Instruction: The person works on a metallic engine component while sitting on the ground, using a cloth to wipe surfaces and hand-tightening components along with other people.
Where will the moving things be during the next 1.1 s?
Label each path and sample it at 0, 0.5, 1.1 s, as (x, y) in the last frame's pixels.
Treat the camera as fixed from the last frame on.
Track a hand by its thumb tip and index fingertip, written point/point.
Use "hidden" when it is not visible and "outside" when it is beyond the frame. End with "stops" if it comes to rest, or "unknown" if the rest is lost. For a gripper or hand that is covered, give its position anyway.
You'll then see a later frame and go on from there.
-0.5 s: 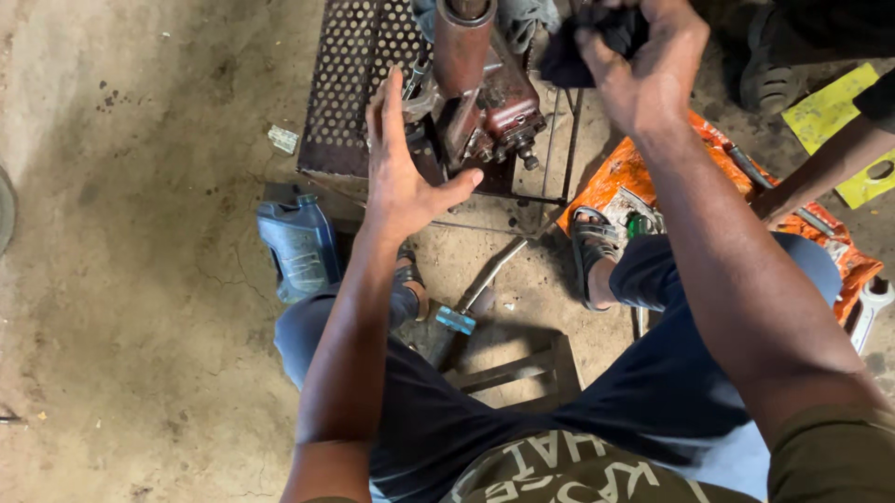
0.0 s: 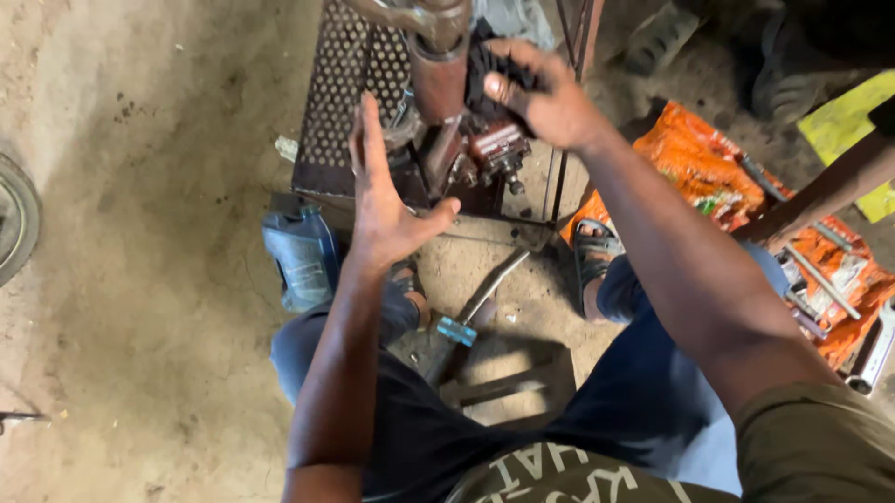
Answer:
black cloth rag: (495, 77) (506, 142) (523, 239)
left hand: (450, 205)/(365, 101) (487, 211)/(402, 123) (533, 247)/(542, 229)

